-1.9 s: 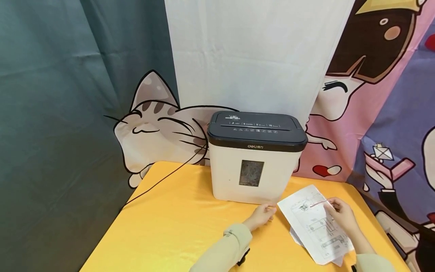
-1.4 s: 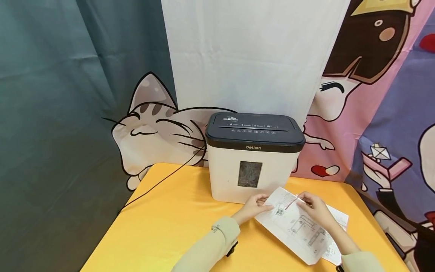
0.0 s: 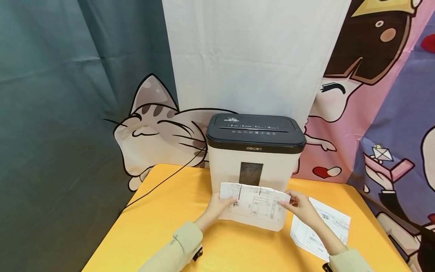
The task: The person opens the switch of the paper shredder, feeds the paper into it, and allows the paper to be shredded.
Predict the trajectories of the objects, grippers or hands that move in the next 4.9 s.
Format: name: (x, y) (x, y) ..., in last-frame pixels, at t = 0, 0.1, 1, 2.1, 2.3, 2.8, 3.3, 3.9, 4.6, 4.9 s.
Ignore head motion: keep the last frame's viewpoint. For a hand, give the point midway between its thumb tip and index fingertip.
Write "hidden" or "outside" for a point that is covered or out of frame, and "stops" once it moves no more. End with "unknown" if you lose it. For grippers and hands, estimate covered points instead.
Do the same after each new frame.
printed paper sheet: (254, 206) (253, 205) (255, 195) (256, 153) (257, 142) (259, 121) (259, 109) (258, 111) (257, 116) (256, 118)
left hand: (236, 198) (235, 197) (231, 189) (227, 148) (228, 137) (229, 114) (229, 102) (231, 106) (228, 108) (229, 109)
right hand: (280, 202) (279, 202) (278, 191) (288, 153) (291, 141) (298, 119) (296, 108) (294, 107) (290, 117) (289, 119)

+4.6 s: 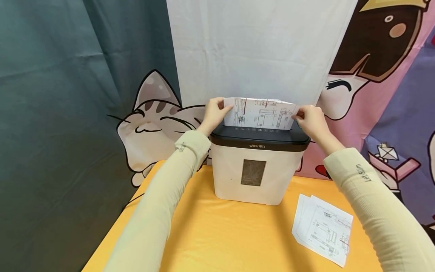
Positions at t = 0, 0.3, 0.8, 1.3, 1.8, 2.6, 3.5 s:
printed paper sheet: (260, 113) (260, 116) (260, 119) (258, 124) hidden hidden hidden
left hand: (231, 105) (232, 107) (232, 111) (234, 117) (234, 121) (228, 125) (227, 156)
right hand: (294, 115) (293, 117) (292, 118) (286, 123) (286, 125) (293, 135) (323, 165)

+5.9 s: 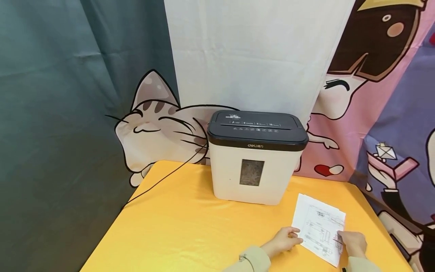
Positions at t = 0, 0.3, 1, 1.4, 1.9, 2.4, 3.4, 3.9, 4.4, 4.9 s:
printed paper sheet: (320, 230) (320, 230) (321, 230) (326, 226) (324, 223) (309, 229) (274, 230) (256, 218) (247, 206) (250, 199)
left hand: (303, 238) (302, 238) (301, 238) (294, 232) (280, 219) (274, 212) (260, 213) (241, 206) (230, 198) (226, 195)

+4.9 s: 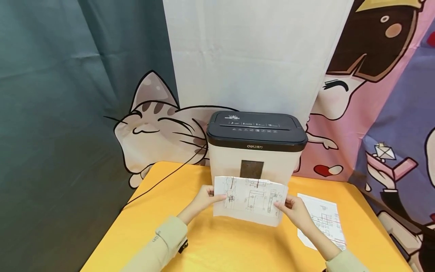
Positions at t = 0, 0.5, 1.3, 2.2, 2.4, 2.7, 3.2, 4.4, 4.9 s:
printed paper sheet: (249, 200) (249, 189) (254, 168) (258, 129) (259, 120) (258, 114) (260, 108) (258, 116) (257, 116)
left hand: (225, 196) (222, 188) (217, 168) (220, 129) (220, 119) (221, 113) (225, 107) (226, 118) (226, 114)
right hand: (273, 203) (278, 193) (289, 176) (296, 136) (295, 126) (295, 118) (295, 111) (291, 122) (290, 126)

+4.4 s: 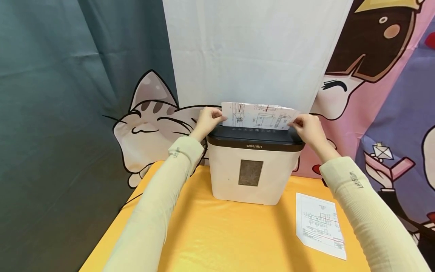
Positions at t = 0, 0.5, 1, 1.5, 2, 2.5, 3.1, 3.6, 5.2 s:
left hand: (225, 118) (225, 114) (227, 114) (225, 116) (224, 119) (224, 121) (224, 128) (237, 165) (297, 228)
right hand: (290, 122) (289, 126) (289, 126) (291, 125) (290, 125) (289, 127) (288, 135) (312, 143) unknown

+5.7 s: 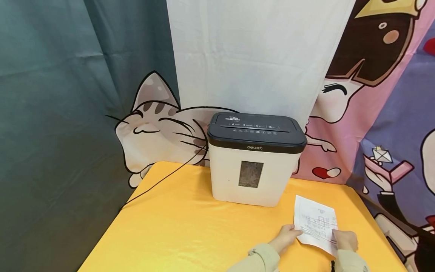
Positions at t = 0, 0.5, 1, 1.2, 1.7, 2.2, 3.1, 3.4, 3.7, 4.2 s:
printed paper sheet: (315, 224) (317, 221) (318, 217) (317, 219) (290, 222) (267, 215) (245, 189) (245, 187) stops

